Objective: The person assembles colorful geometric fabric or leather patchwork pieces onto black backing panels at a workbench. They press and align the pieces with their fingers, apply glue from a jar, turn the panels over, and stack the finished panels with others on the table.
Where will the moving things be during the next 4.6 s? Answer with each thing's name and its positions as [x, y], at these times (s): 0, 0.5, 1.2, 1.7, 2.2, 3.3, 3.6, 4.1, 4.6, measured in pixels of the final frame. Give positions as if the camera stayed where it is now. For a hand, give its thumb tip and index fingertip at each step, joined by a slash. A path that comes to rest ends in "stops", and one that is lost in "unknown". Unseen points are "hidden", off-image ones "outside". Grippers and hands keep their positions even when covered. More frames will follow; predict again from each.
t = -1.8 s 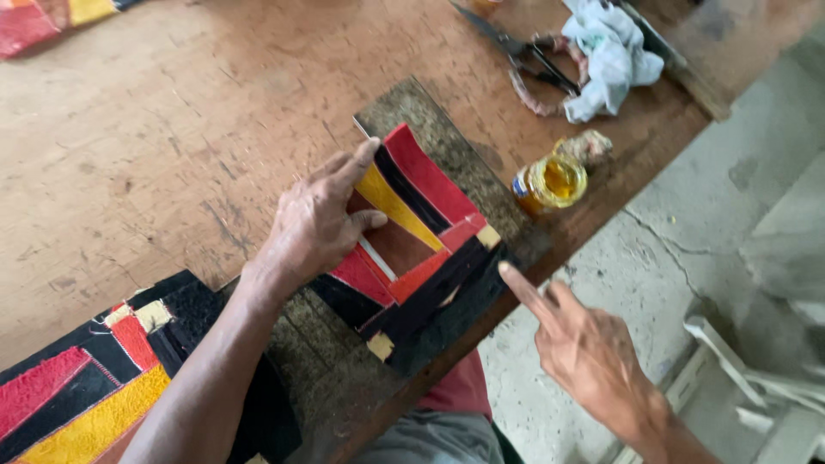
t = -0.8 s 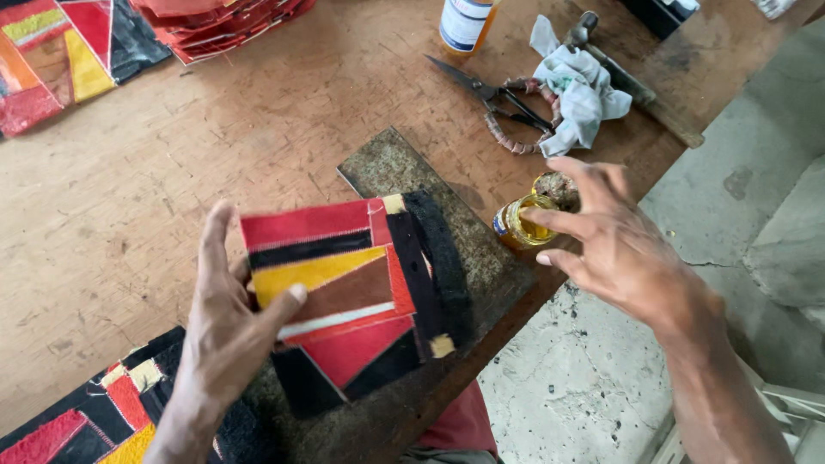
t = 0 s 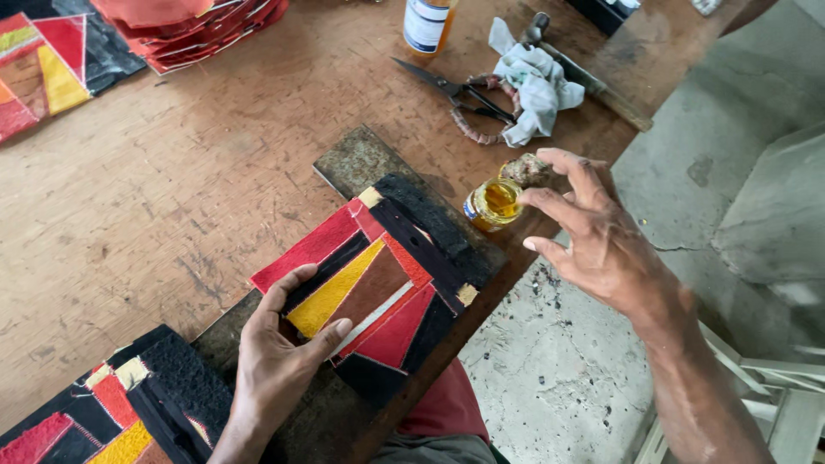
left hand: [349, 322]/[319, 270] [352, 327]/[333, 281] [349, 326]/[335, 276] [345, 326]/[331, 276] [344, 327]/[328, 277] [397, 291]/[382, 229] stops
right hand: [526, 251]/[521, 204] [585, 234]/[641, 125] [505, 383]/[471, 317] [477, 406]/[455, 342] [430, 452]/[404, 370] [478, 371]/[447, 311] [463, 392]/[432, 326] [447, 412]/[409, 363] [458, 382]/[441, 328]

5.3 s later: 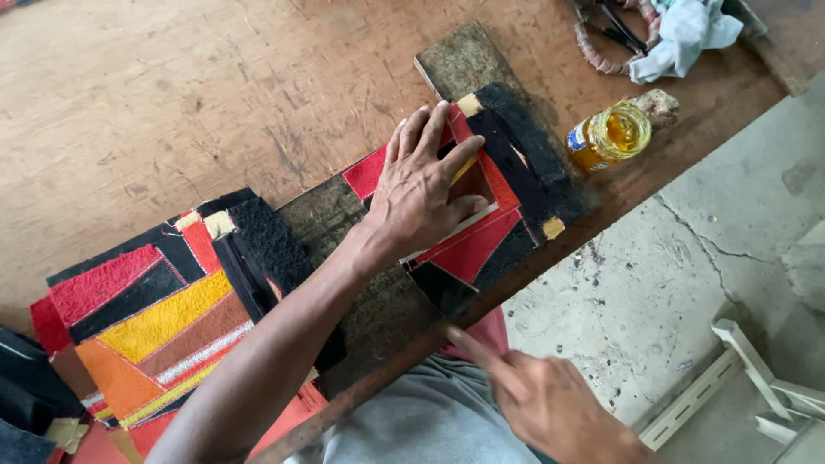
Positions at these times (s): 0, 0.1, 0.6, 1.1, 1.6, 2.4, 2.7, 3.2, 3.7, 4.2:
left hand: [481, 206]/[480, 136] [482, 206]/[479, 138] [470, 183]/[428, 105] [458, 183]/[431, 109] stops
right hand: [494, 370]/[464, 315] [510, 364]/[496, 308] [607, 193]/[608, 146] [680, 174]/[700, 143] [532, 331]/[515, 293] [484, 351]/[458, 286] [488, 343]/[450, 286] [490, 362]/[450, 312] [556, 292]/[559, 226] [572, 287]/[550, 234]

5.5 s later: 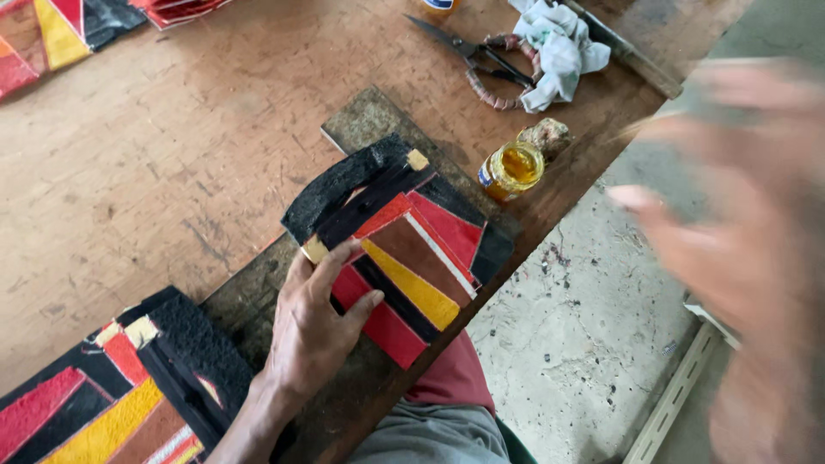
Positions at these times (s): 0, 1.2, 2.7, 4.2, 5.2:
patchwork panel with red, black, yellow and brown stripes: [397, 247] [391, 249] [389, 250] [375, 248] [386, 256]
left hand: [376, 296]/[354, 241] [369, 296]/[343, 242] [341, 275]/[330, 241] [301, 250]/[245, 184] [347, 325]/[322, 262]
right hand: [594, 236]/[599, 192] [483, 340]/[475, 268] [442, 404]/[406, 359] [514, 212]/[506, 173] [515, 342]/[507, 256]

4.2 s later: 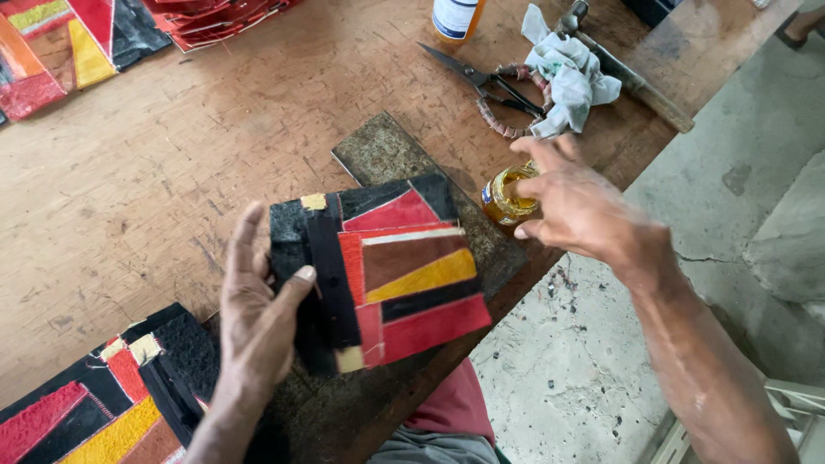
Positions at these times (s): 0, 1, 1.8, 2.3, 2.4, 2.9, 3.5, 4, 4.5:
left hand: [307, 273]/[256, 206] [349, 350]/[327, 285] [349, 350]/[325, 288] [350, 348]/[322, 287] [350, 349]/[322, 288] [349, 347]/[321, 286] [350, 350]/[322, 276] [347, 273]/[305, 215] [352, 285]/[311, 231]
right hand: [521, 242]/[515, 202] [519, 376]/[514, 286] [468, 385]/[471, 309] [457, 417]/[419, 366] [464, 401]/[428, 357] [451, 405]/[411, 357] [474, 400]/[450, 361] [525, 242]/[525, 203] [593, 251]/[621, 212]

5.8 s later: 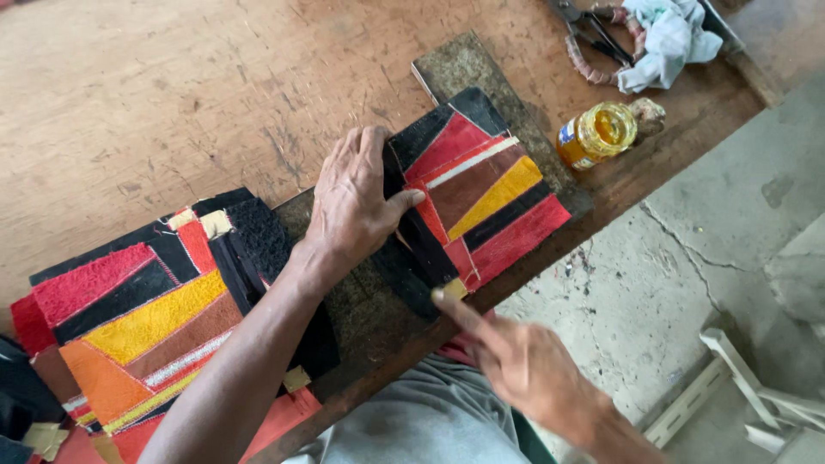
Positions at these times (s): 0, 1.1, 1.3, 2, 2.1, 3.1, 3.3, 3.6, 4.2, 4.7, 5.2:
patchwork panel with red, black, yellow and brown stripes: [455, 201] [455, 202] [456, 203] [456, 198] [453, 203] [21, 122] [32, 140] outside outside outside outside
left hand: [420, 197]/[388, 142] [419, 196]/[387, 140] [419, 197]/[387, 140] [409, 210]/[397, 167] [399, 224]/[396, 188] [67, 110]/[18, 67] [118, 153]/[52, 129] outside outside outside outside
right hand: [475, 352]/[444, 290] [466, 375]/[450, 304] [494, 331]/[478, 264] [527, 288]/[552, 217] [538, 283]/[577, 226] [184, 191]/[127, 115] [76, 157]/outside outside outside [9, 62]/outside outside

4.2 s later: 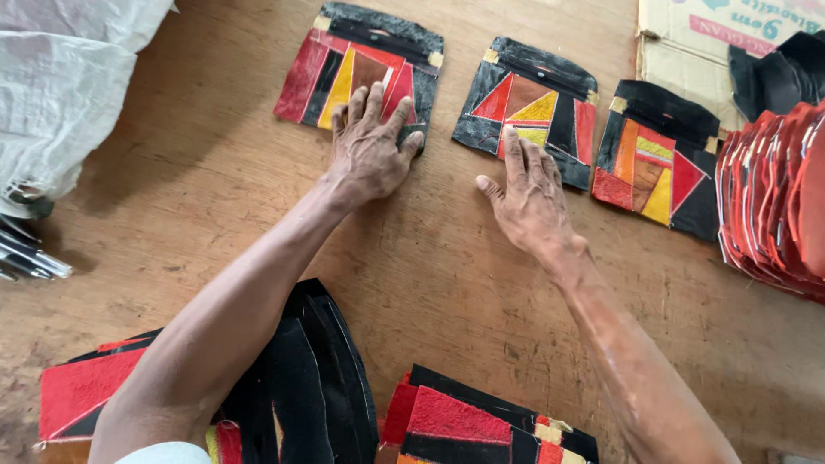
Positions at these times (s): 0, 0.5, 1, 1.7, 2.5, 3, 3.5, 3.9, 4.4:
patchwork panel with red, black, yellow and brown stripes: [363, 77] [390, 86] [395, 82] [399, 89] [399, 89] [399, 89] hidden hidden hidden
patchwork panel with orange patch and yellow stripes: [477, 438] [477, 438] [477, 438] [477, 438] outside outside outside outside outside
patchwork panel with red and yellow triangles: [530, 113] [530, 124] [529, 125] [519, 127] [519, 127] [519, 127] [519, 127] [519, 127] hidden
left hand: [434, 129]/[415, 82] [449, 145]/[434, 107] [457, 141]/[441, 96] [490, 426]/[510, 367] outside outside/[614, 451] outside outside outside
right hand: [478, 181]/[514, 125] [483, 195]/[516, 145] [482, 215]/[525, 148] [577, 452]/[621, 347] outside outside outside outside outside

